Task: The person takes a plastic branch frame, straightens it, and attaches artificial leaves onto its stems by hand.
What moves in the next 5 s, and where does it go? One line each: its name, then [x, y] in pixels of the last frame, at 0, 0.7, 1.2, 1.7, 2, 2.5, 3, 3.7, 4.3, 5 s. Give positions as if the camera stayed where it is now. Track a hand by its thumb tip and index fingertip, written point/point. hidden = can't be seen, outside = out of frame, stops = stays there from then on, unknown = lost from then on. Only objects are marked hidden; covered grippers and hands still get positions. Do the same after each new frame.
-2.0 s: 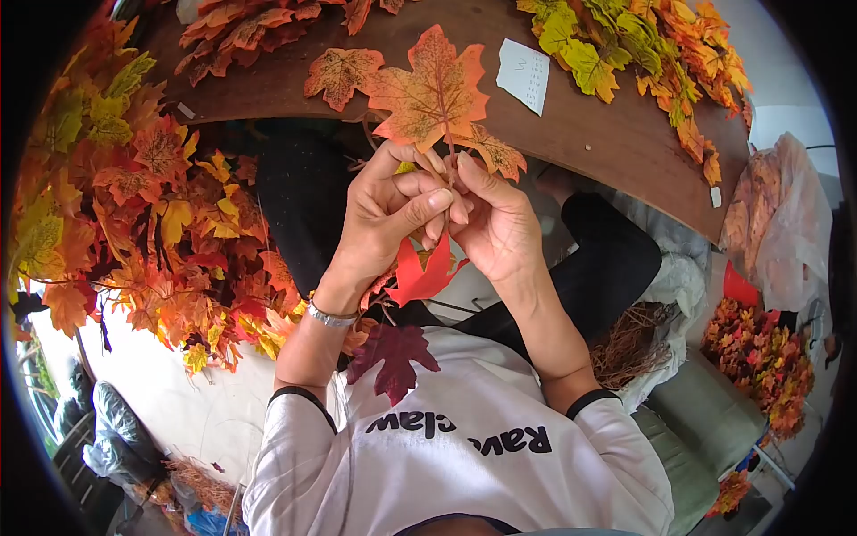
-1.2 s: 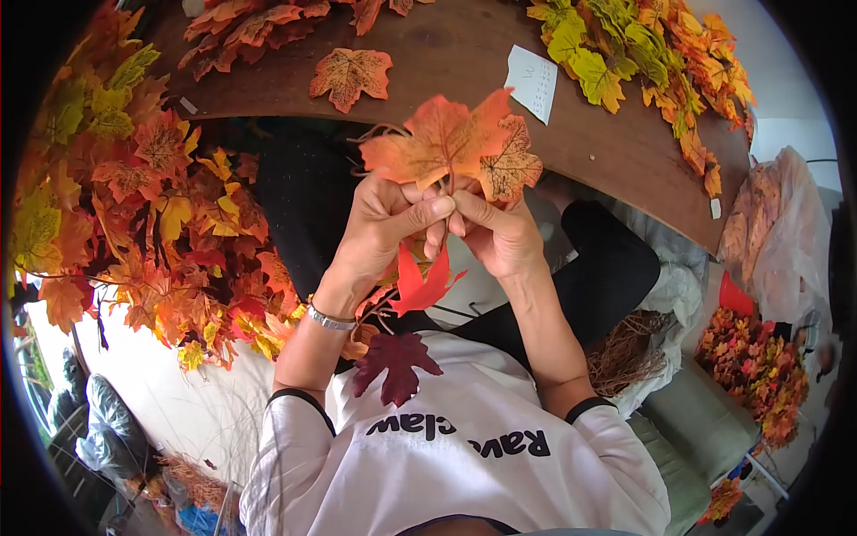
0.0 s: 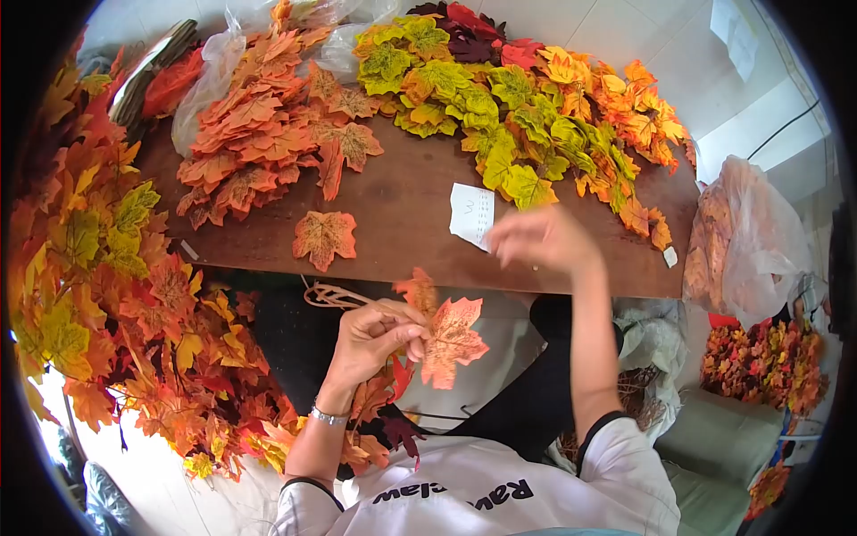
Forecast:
plastic branch with autumn leaves: [399, 351] [400, 302] [424, 320] [396, 340] [403, 349] [408, 361] [408, 362] [408, 363] [408, 362] [363, 436]
red and purple leaf sprig: hidden [483, 35] [511, 27] [481, 112] [412, 254] [438, 264] [436, 268] [439, 273] [444, 298] [349, 445]
left hand: [417, 329]/[419, 325] [414, 320]/[420, 315] [423, 323]/[426, 321] [407, 307]/[405, 298] [410, 313]/[406, 306] [416, 325]/[411, 315] [418, 325]/[413, 316] [418, 326]/[413, 319] [419, 326]/[417, 315] [366, 393]/[365, 377]
right hand: [501, 244]/[489, 231] [500, 44]/[501, 44] [538, 20]/[536, 20] [462, 118]/[451, 125] [425, 279]/[416, 281] [437, 300]/[430, 305] [439, 303]/[431, 309] [439, 311]/[430, 312] [443, 325]/[433, 314] [389, 448]/[367, 430]

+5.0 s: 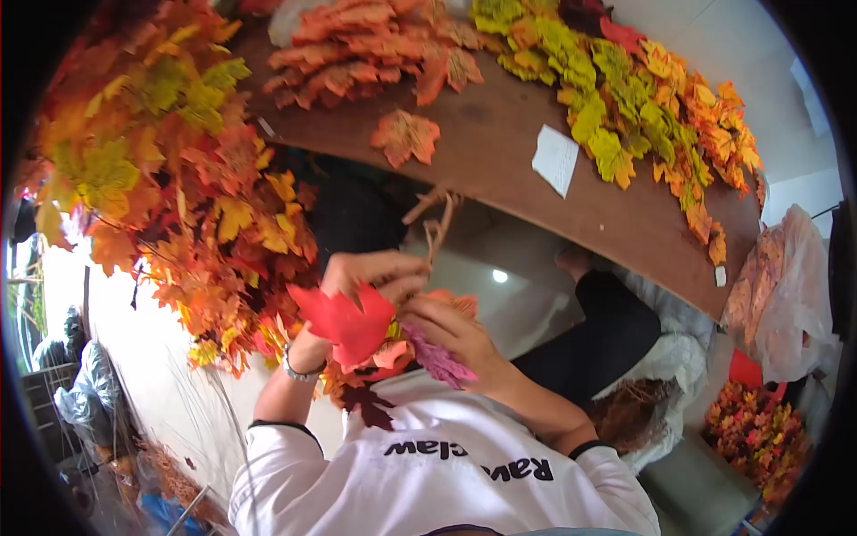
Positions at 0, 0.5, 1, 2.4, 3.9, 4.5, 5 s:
plastic branch with autumn leaves: [399, 328] [406, 302] [400, 274] [422, 266] [425, 302] [417, 305] [404, 306]
red and purple leaf sprig: [382, 335] [461, 285] [448, 251] [456, 245] [468, 278] [451, 283] [423, 269]
bunch of yellow-orange leaves: hidden hidden hidden outside [457, 53] [468, 71] [468, 75]
left hand: [418, 281]/[422, 267] [448, 276]/[464, 265] [428, 257]/[442, 240] [440, 253]/[450, 243] [454, 282]/[473, 261] [439, 268]/[460, 256] [407, 271]/[407, 254]
right hand: [421, 351]/[407, 322] [448, 11]/[447, 12] outside outside [492, 67]/[499, 64] [495, 76]/[493, 72] [495, 76]/[491, 75]

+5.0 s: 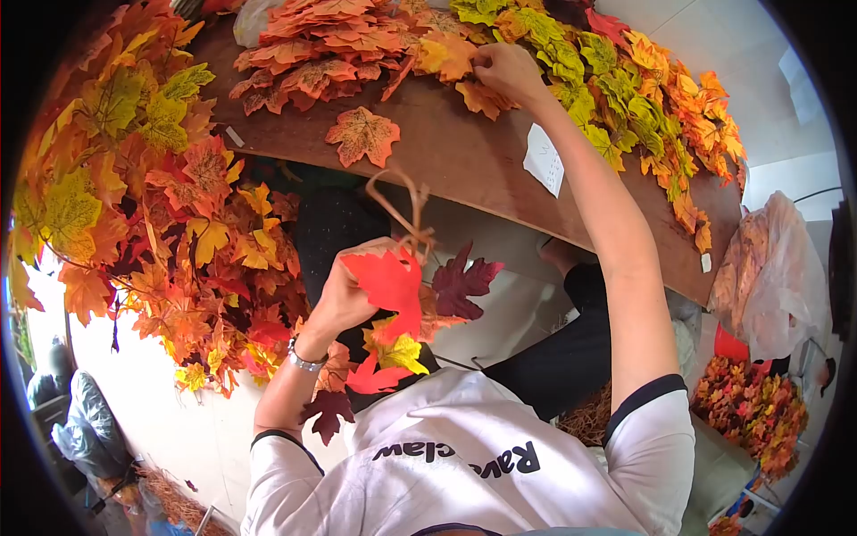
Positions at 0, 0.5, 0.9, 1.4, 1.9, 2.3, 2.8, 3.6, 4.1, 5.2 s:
plastic branch with autumn leaves: [404, 328] [414, 322] [411, 296] [436, 295] [455, 322] [465, 316] [469, 316] [470, 316] [470, 315] [467, 307]
red and purple leaf sprig: [422, 288] [446, 282] [425, 249] [455, 263] [465, 295] [477, 294] [472, 294] [472, 297] [473, 299] [464, 313]
yellow-orange leaf sprig: [449, 56] [459, 56] [489, 63] [528, 185] [487, 251] [490, 219] [497, 210] [496, 191] [495, 191] [505, 232]
bunch of yellow-orange leaves: [458, 72] [467, 74] [482, 90] stops
left hand: [404, 290]/[403, 274] [425, 282]/[429, 268] [424, 228]/[430, 213] [461, 247]/[460, 220] [441, 282]/[434, 237] [472, 272]/[471, 236] [490, 256]/[476, 231] [487, 262]/[475, 235] [488, 262]/[477, 235] [476, 266]/[473, 246]
right hand: [482, 71]/[478, 70] [492, 69]/[491, 62] [508, 45]/[505, 49] [556, 192]/[546, 184] [506, 260]/[493, 249] [503, 244]/[482, 232] [502, 237]/[470, 222] [507, 228]/[467, 218] [499, 238]/[462, 221] [509, 251]/[491, 227]

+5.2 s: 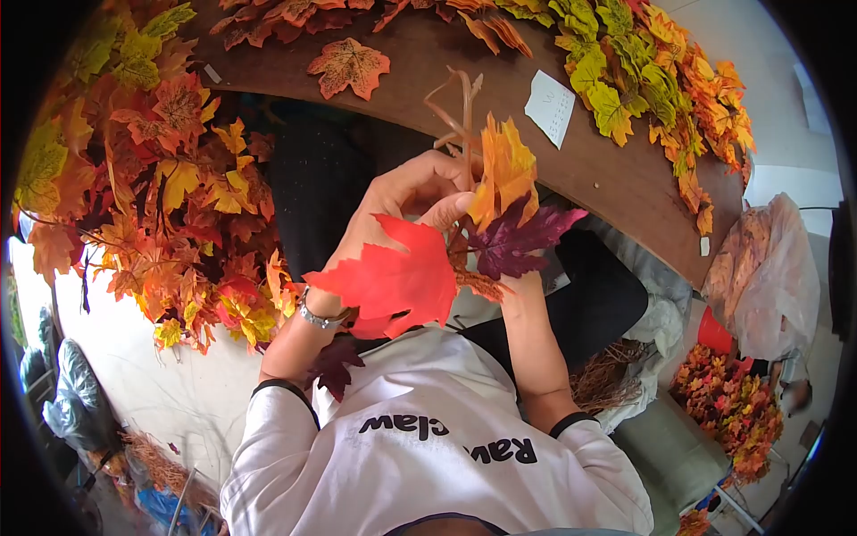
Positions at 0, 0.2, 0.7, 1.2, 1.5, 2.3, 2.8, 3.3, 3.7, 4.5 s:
plastic branch with autumn leaves: [453, 255] [450, 254] [423, 274] [389, 298] [390, 313] [419, 346] [294, 381] [386, 344] [385, 294] [369, 282]
red and purple leaf sprig: [449, 261] [446, 263] [423, 300] [391, 333] [377, 364] [382, 392] [222, 433] [388, 360] [397, 319] [397, 294]
yellow-orange leaf sprig: [502, 172] [499, 183] [462, 212] [396, 272] [394, 322] [415, 348] [253, 438] [410, 381] [392, 303] hidden
left hand: [467, 206]/[464, 182] [466, 198]/[466, 180] [437, 206]/[441, 202] [394, 242]/[393, 239] [392, 296]/[401, 281] [441, 315]/[464, 289] [258, 383]/[286, 371] [449, 328]/[462, 320] [437, 265]/[444, 253] [442, 234]/[446, 218]
right hand: [506, 195]/[485, 167] [488, 200]/[473, 176] [588, 214]/[569, 190] [634, 250]/[621, 269] [627, 257]/[615, 287] [620, 250]/[606, 253] [512, 257]/[483, 267] [514, 211]/[494, 216] [526, 209]/[514, 215] [548, 203]/[532, 205]

